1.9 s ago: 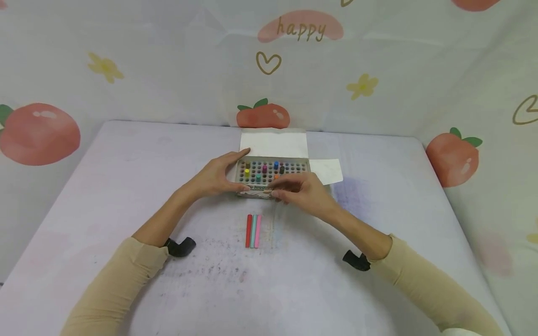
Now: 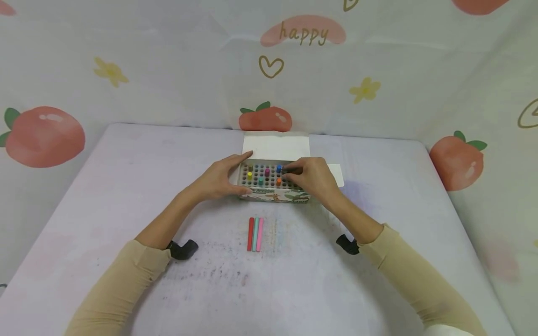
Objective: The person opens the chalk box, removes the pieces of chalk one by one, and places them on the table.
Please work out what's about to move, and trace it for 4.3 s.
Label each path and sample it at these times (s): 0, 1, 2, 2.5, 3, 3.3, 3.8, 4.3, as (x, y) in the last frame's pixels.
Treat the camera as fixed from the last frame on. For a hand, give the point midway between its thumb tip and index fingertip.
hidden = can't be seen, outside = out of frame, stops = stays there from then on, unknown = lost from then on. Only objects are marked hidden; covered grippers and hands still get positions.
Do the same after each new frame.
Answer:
black chalk stick: (284, 173) (284, 170) (280, 194) (273, 214) (270, 228) (265, 232) stops
right hand: (280, 175) (282, 163) (281, 181) (272, 200) (267, 214) (266, 220) (266, 220) (269, 206)

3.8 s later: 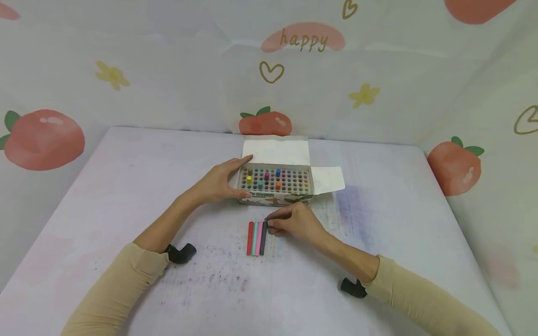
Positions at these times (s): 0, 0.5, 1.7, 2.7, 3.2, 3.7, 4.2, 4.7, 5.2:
orange chalk stick: (278, 186) (278, 186) (278, 186) (279, 183) (280, 181) (278, 179) (278, 193) (277, 212) (273, 227)
right hand: (266, 224) (268, 210) (276, 187) (275, 185) (276, 178) (275, 174) (274, 182) (274, 199) (271, 212)

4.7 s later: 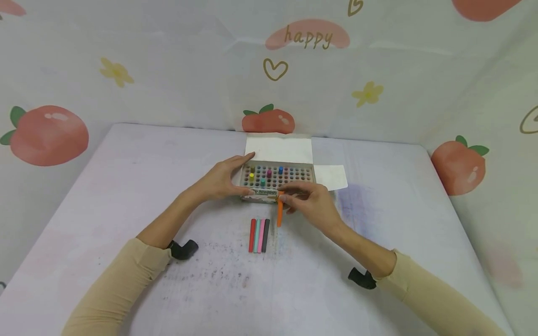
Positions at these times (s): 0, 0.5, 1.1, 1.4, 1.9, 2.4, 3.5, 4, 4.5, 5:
orange chalk stick: (280, 210) (275, 224) (273, 235) stops
right hand: (277, 196) (274, 210) (271, 221) (270, 224) (273, 221) (276, 202) (279, 170) stops

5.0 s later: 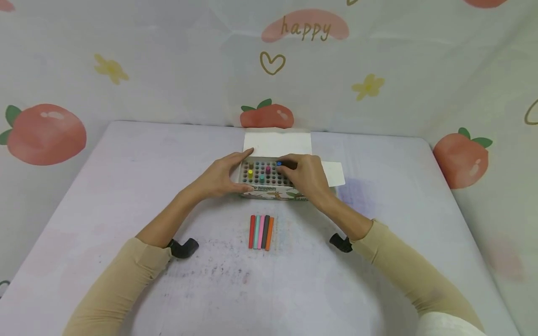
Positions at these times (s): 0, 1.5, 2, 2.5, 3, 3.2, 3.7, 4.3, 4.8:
blue chalk stick: (279, 165) (288, 190) (284, 219) (280, 229) (274, 234) stops
right hand: (274, 165) (287, 177) (282, 206) (278, 218) (276, 223) (277, 222) (277, 213) (273, 189) (269, 170)

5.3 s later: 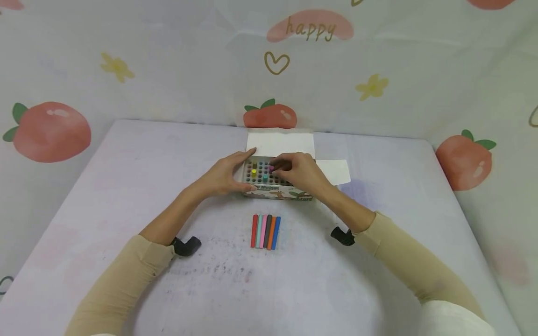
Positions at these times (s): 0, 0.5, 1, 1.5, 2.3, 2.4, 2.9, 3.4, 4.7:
purple chalk stick: (272, 169) (271, 169) (271, 165) (273, 162) (285, 181) (285, 184) (285, 205) (285, 221) (281, 233)
right hand: (269, 171) (266, 169) (267, 162) (272, 154) (284, 170) (284, 173) (284, 192) (284, 207) (279, 214)

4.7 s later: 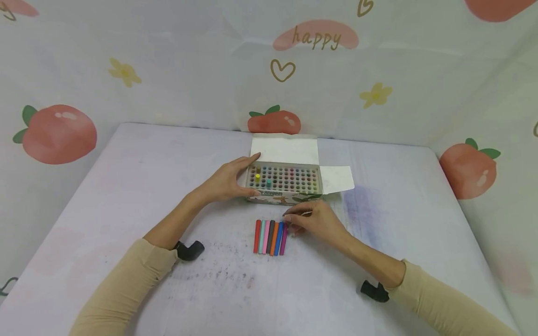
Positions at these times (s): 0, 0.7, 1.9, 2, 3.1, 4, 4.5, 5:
teal green chalk stick: (269, 184) (269, 184) (269, 183) (269, 184) (271, 179) (288, 184) (295, 206) (294, 227)
right hand: (283, 219) (281, 193) (268, 183) (268, 184) (268, 176) (287, 175) (293, 193) (291, 213)

